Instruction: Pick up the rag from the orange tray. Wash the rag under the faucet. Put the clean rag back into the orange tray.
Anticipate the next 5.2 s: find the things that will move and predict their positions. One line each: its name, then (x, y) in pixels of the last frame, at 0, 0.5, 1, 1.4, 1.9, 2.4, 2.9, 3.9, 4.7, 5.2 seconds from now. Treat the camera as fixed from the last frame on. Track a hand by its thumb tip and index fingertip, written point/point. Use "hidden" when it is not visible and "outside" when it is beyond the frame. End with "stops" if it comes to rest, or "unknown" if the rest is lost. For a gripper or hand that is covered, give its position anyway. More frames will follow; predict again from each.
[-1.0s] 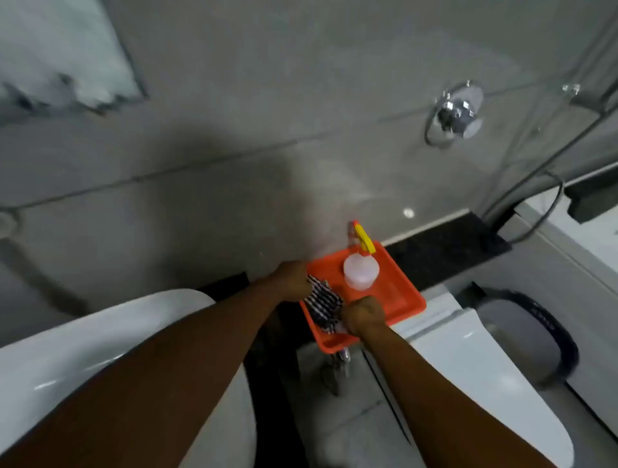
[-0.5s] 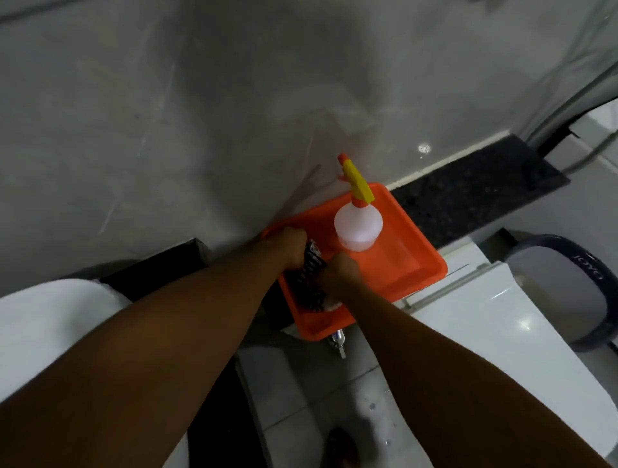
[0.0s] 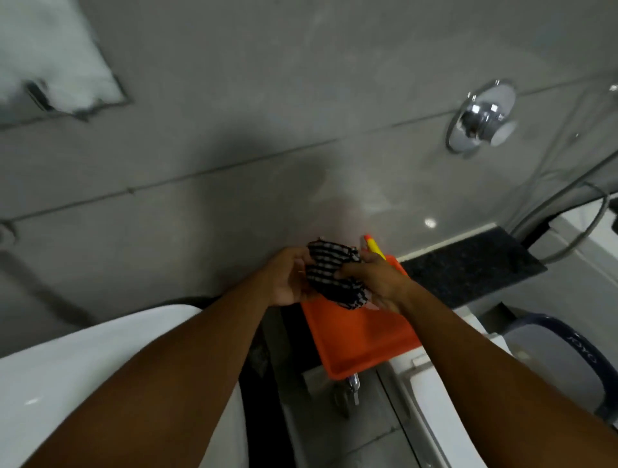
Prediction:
black and white checkered rag: (335, 274) (19, 217) outside outside outside outside outside outside (59, 423) (323, 320)
left hand: (318, 266)/(321, 268) outside outside outside outside outside outside outside (20, 406)/(74, 376) (305, 297)/(312, 284)
right hand: (336, 278)/(333, 266) (53, 205)/(60, 193) outside (42, 206)/outside (54, 213)/(3, 160) (47, 212)/(0, 156) (49, 212)/(1, 158) (51, 221)/(9, 163) (41, 440)/(51, 405) (331, 336)/(334, 342)

